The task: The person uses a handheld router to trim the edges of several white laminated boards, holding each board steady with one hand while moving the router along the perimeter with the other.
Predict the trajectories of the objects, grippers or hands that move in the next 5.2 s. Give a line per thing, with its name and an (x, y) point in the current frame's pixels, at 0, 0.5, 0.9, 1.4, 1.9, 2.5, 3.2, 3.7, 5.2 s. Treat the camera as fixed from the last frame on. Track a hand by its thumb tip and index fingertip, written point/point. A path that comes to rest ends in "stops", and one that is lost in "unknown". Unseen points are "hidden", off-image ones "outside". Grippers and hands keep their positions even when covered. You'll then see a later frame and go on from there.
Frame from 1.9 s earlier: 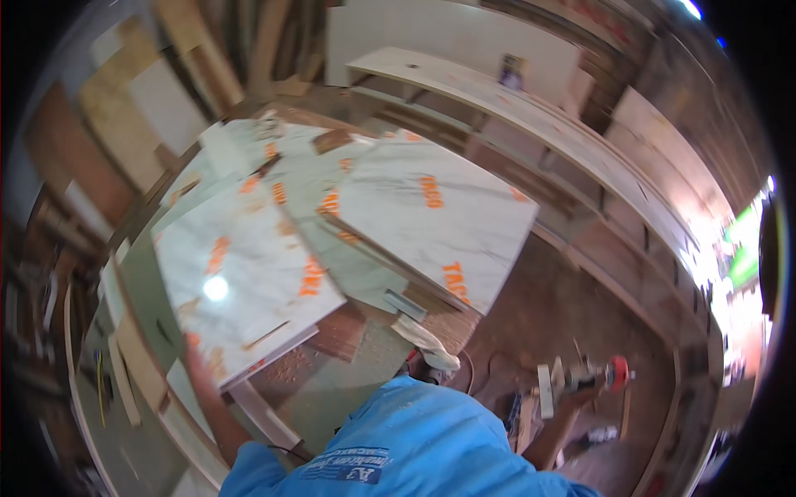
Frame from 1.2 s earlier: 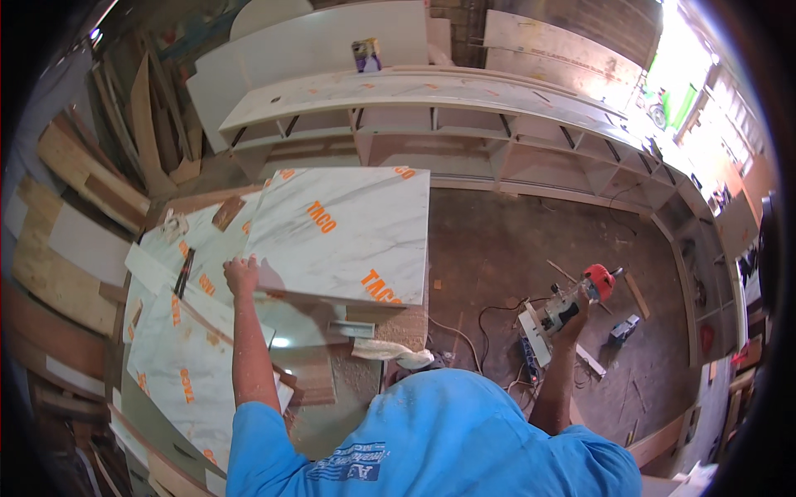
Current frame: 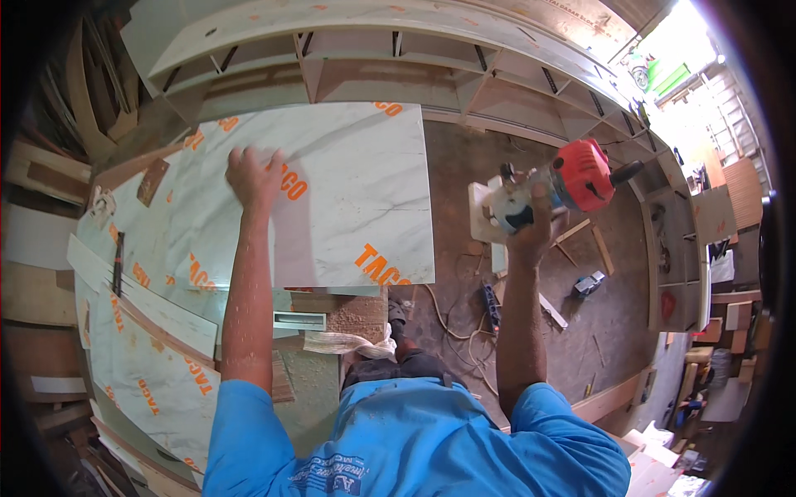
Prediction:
red handheld router: (556, 189) (483, 165) (469, 169) (466, 167) (457, 172) (454, 174) (442, 170) (446, 159) (442, 116)
white marble-pattern laminated board: (316, 196) (326, 211) stops
left hand: (279, 152)/(250, 146) (339, 113)/(312, 103) (338, 109)/(311, 101) (335, 109)/(314, 102) (332, 111)/(311, 104) (335, 110)/(314, 102) (340, 109)/(314, 101) stops
right hand: (538, 187)/(539, 176) (461, 167)/(463, 157) (455, 174)/(452, 159) (452, 173)/(451, 158) (444, 180)/(444, 162) (443, 181)/(440, 163) (421, 185)/(444, 153) (428, 168)/(442, 148) (432, 119)/(443, 110)

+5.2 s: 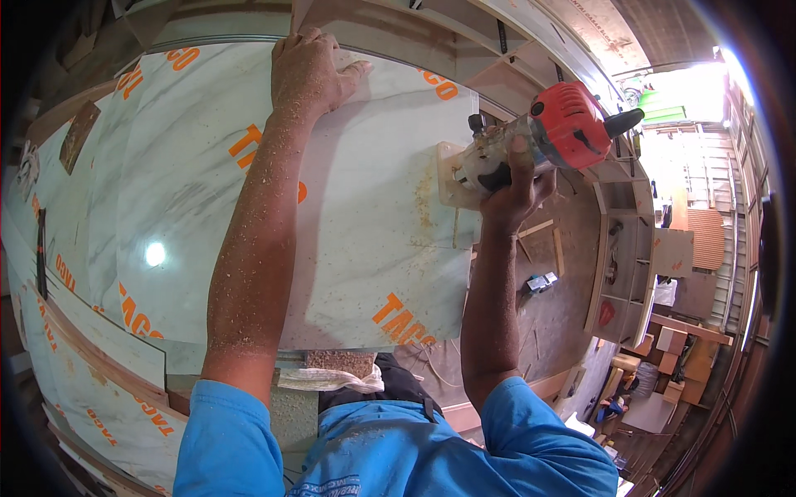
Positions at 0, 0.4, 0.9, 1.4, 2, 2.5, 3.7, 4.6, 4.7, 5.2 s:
red handheld router: (529, 142) (527, 133) (525, 124) (525, 123) (531, 188) (527, 229) (529, 146) (530, 140) (533, 148) (534, 207)
right hand: (519, 142)/(527, 129) (511, 131)/(525, 120) (514, 121)/(524, 110) (515, 121)/(520, 109) (519, 188)/(521, 173) (500, 236)/(524, 201) (506, 145)/(525, 130) (514, 132)/(522, 119) (504, 141)/(521, 132) (520, 203)/(512, 185)

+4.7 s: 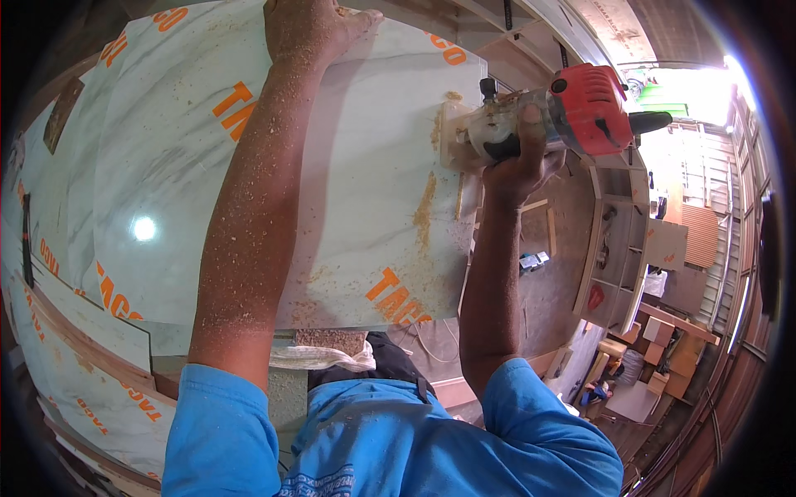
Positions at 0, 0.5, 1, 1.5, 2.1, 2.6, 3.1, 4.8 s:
red handheld router: (545, 121) (545, 182) (546, 208) (547, 218) (537, 235) (545, 193) (551, 131) (550, 222)
right hand: (515, 110)/(533, 104) (532, 176)/(522, 157) (530, 209)/(512, 178) (519, 225)/(525, 181) (514, 245)/(530, 188) (514, 203)/(533, 155) (538, 127)/(537, 108) (532, 232)/(520, 184)

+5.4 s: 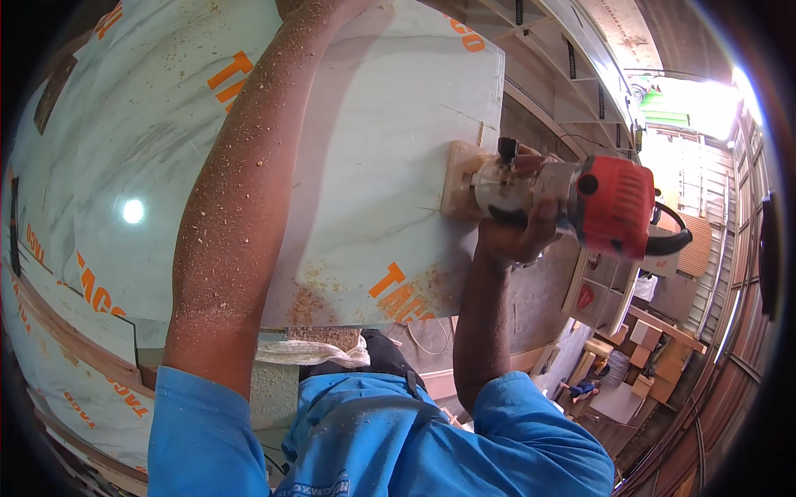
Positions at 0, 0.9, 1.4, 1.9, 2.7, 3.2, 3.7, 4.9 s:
red handheld router: (567, 198) (571, 120) (565, 113) (567, 103) (542, 345) (544, 322) (535, 298) (521, 283)
white marble-pattern laminated board: (301, 144) (299, 145) (299, 138) (297, 143) (290, 143) (319, 139) (270, 160) (91, 397)
left hand: outside outside outside outside (368, 87)/(348, 39) (483, 326)/(470, 308) (376, 248)/(384, 238) (147, 484)/(137, 470)
right hand: (544, 205)/(556, 155) (553, 112)/(547, 97) (548, 106)/(554, 96) (558, 92)/(559, 83) (539, 341)/(531, 339) (539, 321)/(530, 315) (532, 266)/(521, 259) (524, 277)/(514, 268)

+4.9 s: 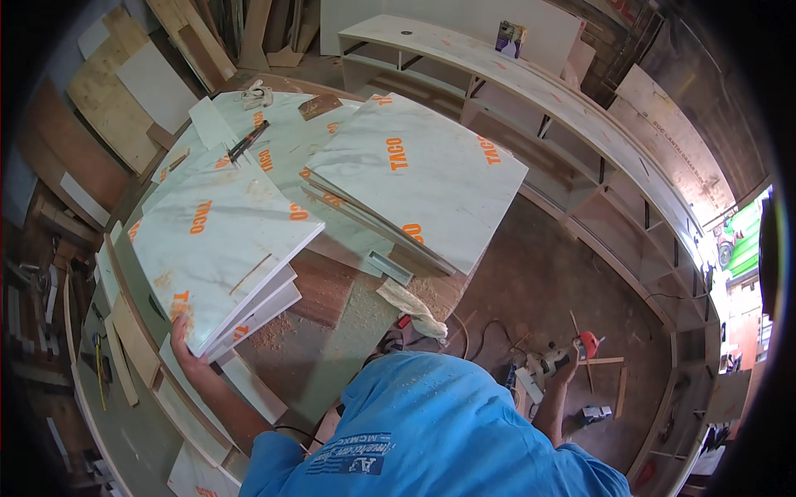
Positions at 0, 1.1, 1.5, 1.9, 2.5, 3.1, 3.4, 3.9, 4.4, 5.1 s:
red handheld router: (572, 353) (559, 432) (569, 425) (613, 310) (572, 204) (554, 204) (553, 204) (555, 211) (554, 213) (547, 220)
white marble-pattern laminated board: (420, 176) (423, 176) (448, 182) (450, 187) (432, 194) (440, 203) stops
left hand: (179, 318)/(182, 308) (346, 146)/(321, 146) (368, 156)/(338, 156) (371, 156)/(343, 158) (480, 142)/(465, 124) (486, 140)/(471, 125) stops
right hand: (574, 344)/(568, 341) (567, 426)/(558, 422) (576, 419)/(567, 417) (613, 306)/(608, 301) (556, 199)/(563, 199) (539, 201)/(545, 199) (539, 203)/(541, 201) (537, 210)/(553, 203) (535, 210)/(553, 205) (529, 217)/(548, 211)

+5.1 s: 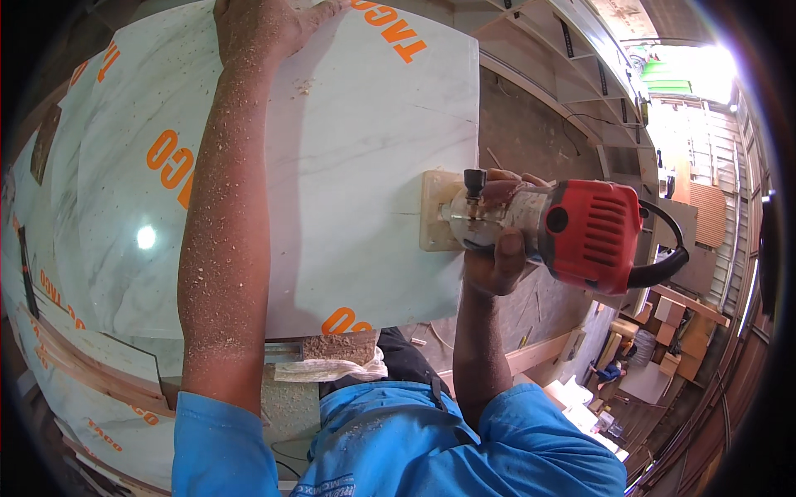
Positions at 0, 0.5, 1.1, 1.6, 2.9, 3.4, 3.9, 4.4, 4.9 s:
red handheld router: (541, 225) (550, 197) (550, 142) (550, 110) (539, 72) (537, 67) (543, 82) (550, 156) (542, 187)
right hand: (505, 232)/(529, 172) (528, 203)/(527, 162) (534, 137)/(525, 117) (536, 103)/(533, 90) (520, 65)/(532, 56) (507, 65)/(530, 55) (527, 75)/(535, 66) (529, 155)/(525, 135) (503, 192)/(535, 151)

